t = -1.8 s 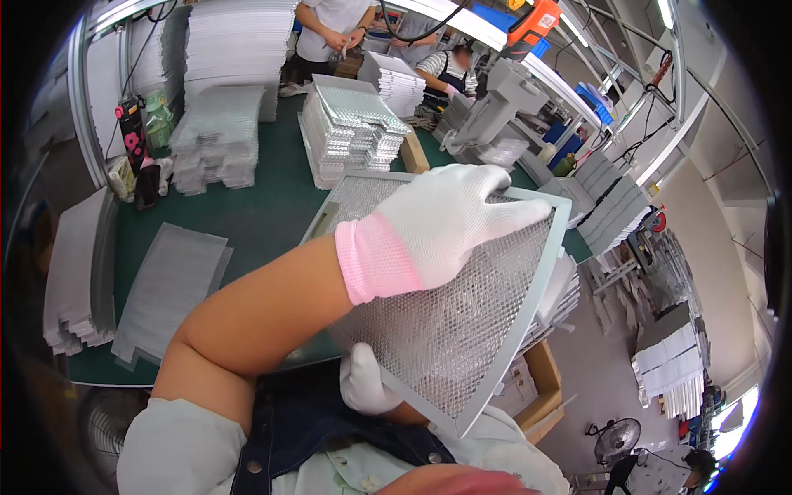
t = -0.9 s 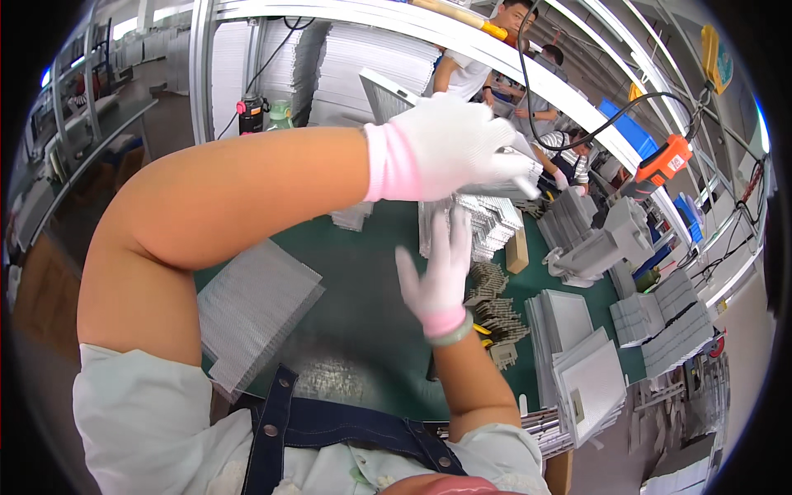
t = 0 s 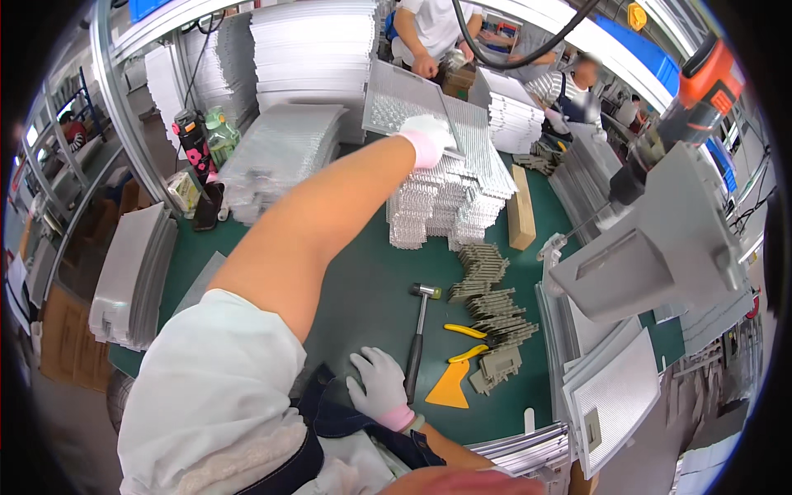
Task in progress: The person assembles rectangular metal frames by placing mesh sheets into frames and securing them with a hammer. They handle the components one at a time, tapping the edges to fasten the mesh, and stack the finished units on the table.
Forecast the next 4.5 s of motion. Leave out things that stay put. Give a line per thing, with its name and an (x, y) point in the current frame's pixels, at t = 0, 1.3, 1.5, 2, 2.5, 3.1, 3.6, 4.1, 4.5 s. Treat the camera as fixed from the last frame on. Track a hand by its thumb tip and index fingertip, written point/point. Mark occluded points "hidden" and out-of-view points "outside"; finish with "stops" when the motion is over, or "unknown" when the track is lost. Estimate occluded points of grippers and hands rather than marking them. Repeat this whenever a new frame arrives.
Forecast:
framed metal mesh filter: (408, 109) (438, 28) stops
left hand: (435, 152)/(451, 150) (336, 381)/(359, 367) (266, 406)/(268, 394) (276, 427)/(271, 408) (273, 433)/(272, 413) (283, 432)/(282, 412) stops
right hand: (352, 379)/(355, 354) (349, 381)/(353, 358) (352, 383)/(354, 365) (328, 403)/(324, 388) (333, 403)/(329, 389) (339, 402)/(333, 387) unknown

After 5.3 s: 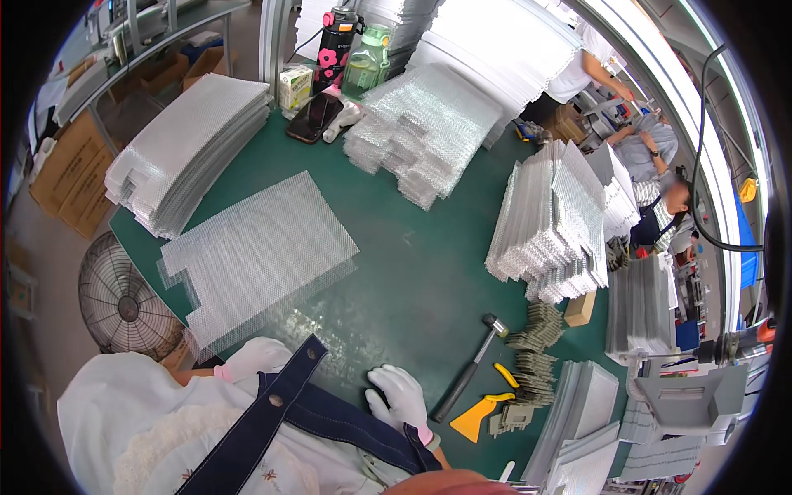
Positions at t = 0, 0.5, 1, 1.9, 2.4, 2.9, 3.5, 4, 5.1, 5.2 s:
fine notched mesh sheets: (260, 257) (260, 257) (260, 257) (260, 257) (260, 257) (260, 257) (260, 257) (260, 257) (260, 257) (274, 246)
left hand: (279, 378)/(285, 369) (276, 390)/(289, 370) (281, 395)/(286, 376) (304, 373)/(291, 375) (304, 371)/(290, 371) (304, 370)/(288, 370) (302, 369)/(287, 368) (294, 372)/(278, 370) (213, 263)/(215, 239) (230, 225)/(229, 200)
right hand: (368, 394)/(372, 375) (368, 394)/(371, 375) (367, 393)/(370, 375) (367, 391)/(369, 375) (367, 392)/(369, 376) (366, 393)/(369, 375) (368, 393)/(369, 377) (369, 392)/(370, 376) (314, 444)/(324, 423) (306, 439)/(313, 414)

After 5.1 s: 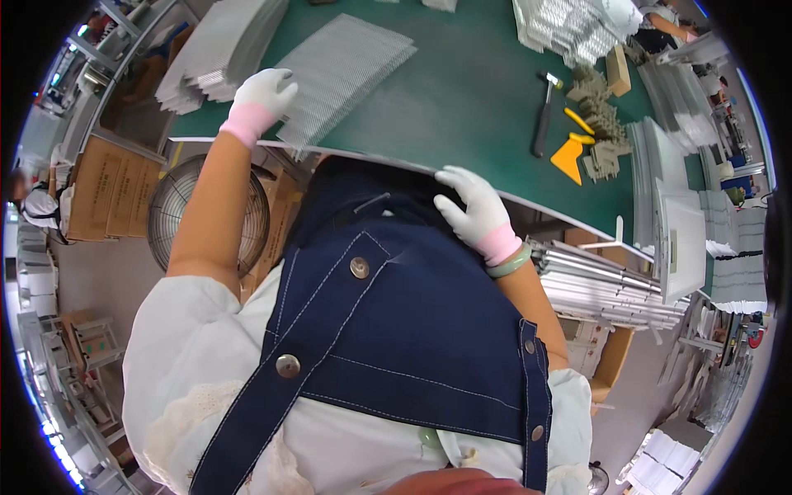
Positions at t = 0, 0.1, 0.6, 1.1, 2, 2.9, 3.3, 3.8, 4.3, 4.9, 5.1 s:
fine notched mesh sheets: (337, 74) (340, 71) (423, 94) (432, 87) (430, 98) (430, 91) stops
left hand: (292, 85)/(287, 72) (296, 64)/(286, 54) (390, 76)/(372, 84) (389, 71)/(372, 51) (390, 93)/(374, 73) (384, 94)/(389, 81) (383, 95)/(385, 83) (387, 92)/(389, 80) (389, 97)/(392, 82) (389, 101)/(390, 82) (389, 103)/(384, 86)
right hand: (437, 201)/(439, 175) (428, 189)/(427, 163) (459, 95)/(482, 86) (482, 102)/(508, 85) (466, 115)/(492, 93) (463, 117)/(480, 95) (461, 115)/(478, 95) (461, 114)/(482, 96) (457, 119)/(480, 95) outside outside

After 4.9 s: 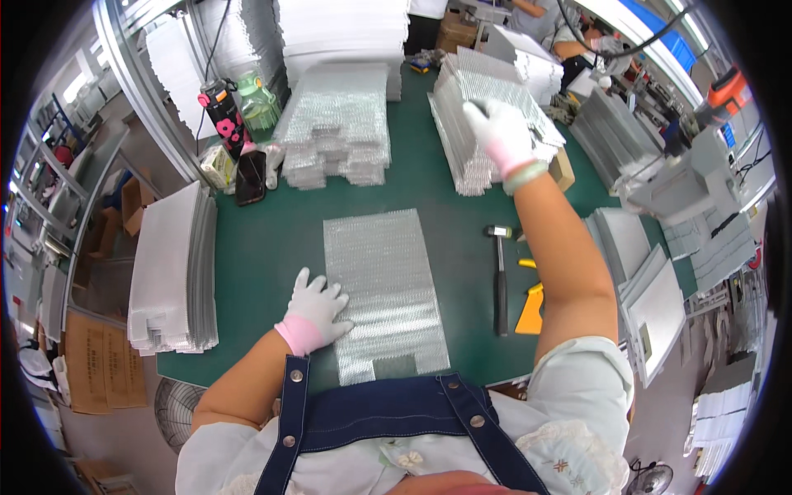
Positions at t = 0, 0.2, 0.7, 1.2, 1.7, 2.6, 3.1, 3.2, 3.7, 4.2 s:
coarse expanded metal mesh sheet: (501, 99) (499, 89) (514, 66) (344, 215) (391, 306) (381, 299) (381, 293) (381, 288) (382, 292) (385, 301)
left hand: (349, 327)/(342, 298) (349, 327)/(337, 303) (349, 328)/(336, 307) (369, 295)/(359, 234) (364, 336)/(320, 311) (359, 339)/(332, 329) stops
right hand: (462, 107)/(470, 105) (444, 100)/(473, 75) (553, 42)/(554, 35) (403, 362)/(387, 333) (432, 327)/(459, 295) (424, 331)/(446, 304) (427, 331)/(448, 303) stops

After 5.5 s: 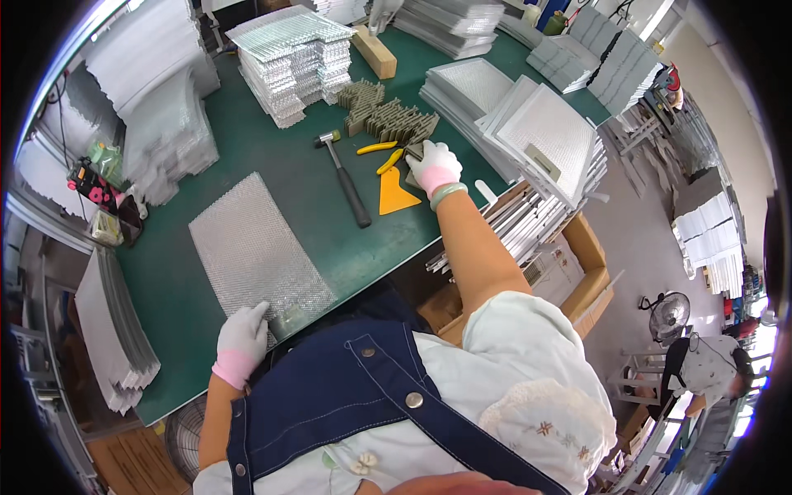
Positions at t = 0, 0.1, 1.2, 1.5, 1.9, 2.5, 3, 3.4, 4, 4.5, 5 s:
coarse expanded metal mesh sheet: (260, 254) (260, 254) (260, 254) (260, 254) (260, 254) (260, 254) (260, 270) (265, 274) (261, 276) (264, 276) (276, 260)
gray-green plastic latch piece: hidden hidden hidden hidden hidden (445, 158) (320, 338) (310, 330) (305, 332) (304, 330) (300, 319)
left hand: (261, 323)/(262, 303) (262, 327)/(260, 307) (189, 352)/(186, 313) (222, 354)/(217, 306) (237, 351)/(231, 332) (270, 362)/(255, 356) (268, 334)/(289, 333) (275, 336)/(286, 330) (290, 341)/(300, 343) (282, 346)/(297, 347) (287, 298)/(285, 268)
right hand: (408, 161)/(426, 149) (411, 162)/(427, 146) (395, 159)/(406, 137) (249, 337)/(249, 328) (359, 189)/(363, 183) (455, 162)/(456, 157) (329, 332)/(320, 328) (322, 332)/(311, 323) (321, 306)/(318, 312) (327, 307)/(325, 314) (302, 318)/(303, 327)

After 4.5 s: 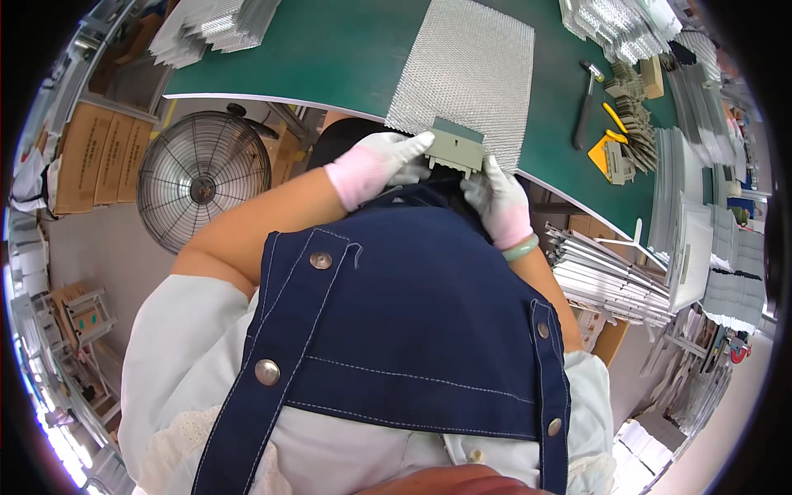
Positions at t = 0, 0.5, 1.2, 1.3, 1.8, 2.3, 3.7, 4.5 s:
coarse expanded metal mesh sheet: (465, 79) (477, 83) (474, 94) (475, 93) (476, 93) (484, 84) (475, 43) (475, 43)
gray-green plastic latch piece: (454, 151) (460, 137) (462, 162) (463, 162) (463, 164) (462, 94) stops
left hand: (430, 139)/(424, 156) (460, 115)/(487, 96) (463, 134)/(487, 114) (466, 137)/(487, 113) (479, 147)/(487, 118) (428, 191)/(472, 149) (399, 108)/(394, 71) (402, 106)/(386, 84)
right hand: (491, 158)/(470, 163) (464, 141)/(445, 149) (464, 166)/(446, 175) (465, 166)/(447, 174) (462, 167)/(442, 181) (469, 207)/(459, 208) (607, 135)/(635, 143) (609, 136)/(617, 151)

